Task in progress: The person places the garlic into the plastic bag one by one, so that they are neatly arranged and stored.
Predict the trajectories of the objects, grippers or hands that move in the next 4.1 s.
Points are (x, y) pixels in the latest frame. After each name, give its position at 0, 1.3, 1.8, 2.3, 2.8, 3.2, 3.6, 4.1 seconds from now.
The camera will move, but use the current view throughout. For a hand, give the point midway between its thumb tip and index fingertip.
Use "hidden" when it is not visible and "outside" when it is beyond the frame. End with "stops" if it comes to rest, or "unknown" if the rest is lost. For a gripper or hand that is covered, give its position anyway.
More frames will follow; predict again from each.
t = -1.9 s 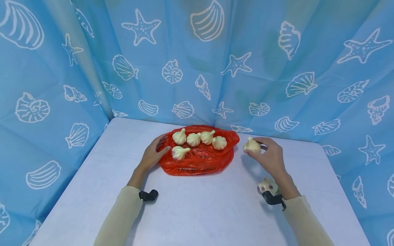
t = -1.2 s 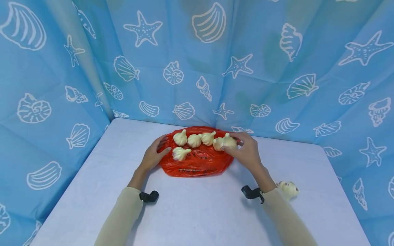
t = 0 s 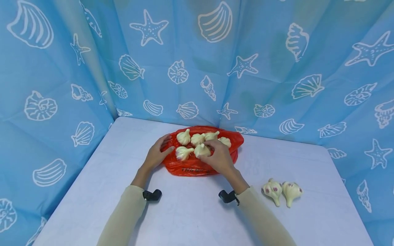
white garlic bulb: (202, 151) (194, 152) stops
right hand: (204, 148) (197, 150) (197, 152) (193, 152) (194, 152) (195, 151) (203, 146) (219, 139)

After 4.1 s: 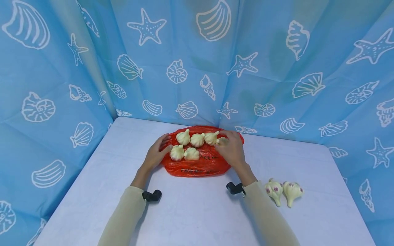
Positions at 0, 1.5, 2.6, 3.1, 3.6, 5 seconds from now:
right hand: (219, 139) (227, 139) (227, 135) (224, 138) (224, 138) (268, 140)

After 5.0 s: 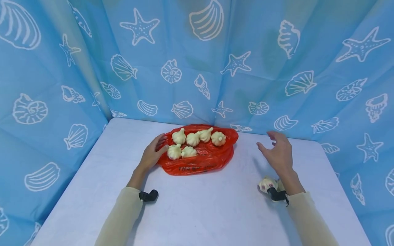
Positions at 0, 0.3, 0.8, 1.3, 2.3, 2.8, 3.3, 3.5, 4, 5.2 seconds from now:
purple-spotted garlic bulb: (286, 187) (286, 187) (286, 187) (286, 187) (287, 187) (287, 184) (286, 181) (285, 178) (271, 167) (271, 167)
right hand: (263, 138) (273, 145) (283, 158) (287, 170) (285, 180) (287, 181) (288, 179) (290, 177) (282, 173) (269, 164)

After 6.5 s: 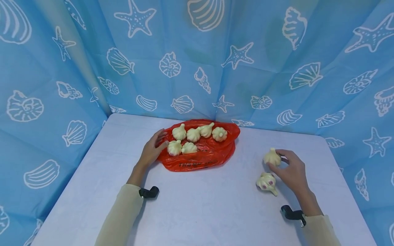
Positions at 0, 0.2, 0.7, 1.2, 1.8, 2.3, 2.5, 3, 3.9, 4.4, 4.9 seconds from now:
purple-spotted garlic bulb: (272, 159) (271, 156) (268, 149) (254, 141) (228, 134) (213, 133) (209, 135) (207, 140) (206, 148) (205, 149) (204, 151)
right hand: (271, 156) (270, 154) (267, 147) (253, 139) (229, 133) (215, 133) (212, 134) (210, 140) (208, 147) (207, 148) (205, 150)

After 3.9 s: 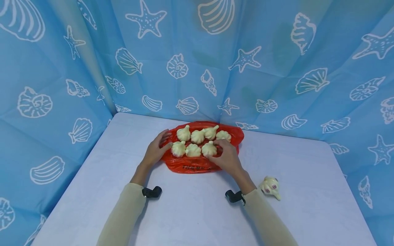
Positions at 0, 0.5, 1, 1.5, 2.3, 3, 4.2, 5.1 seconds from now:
right hand: (212, 149) (211, 150) (208, 152) (209, 151) (211, 147) (232, 146) (269, 165) (271, 177)

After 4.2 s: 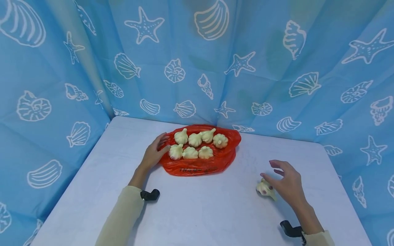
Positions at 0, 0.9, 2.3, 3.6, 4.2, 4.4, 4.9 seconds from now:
purple-spotted garlic bulb: (265, 188) (266, 187) (272, 183) stops
right hand: (265, 166) (268, 178) stops

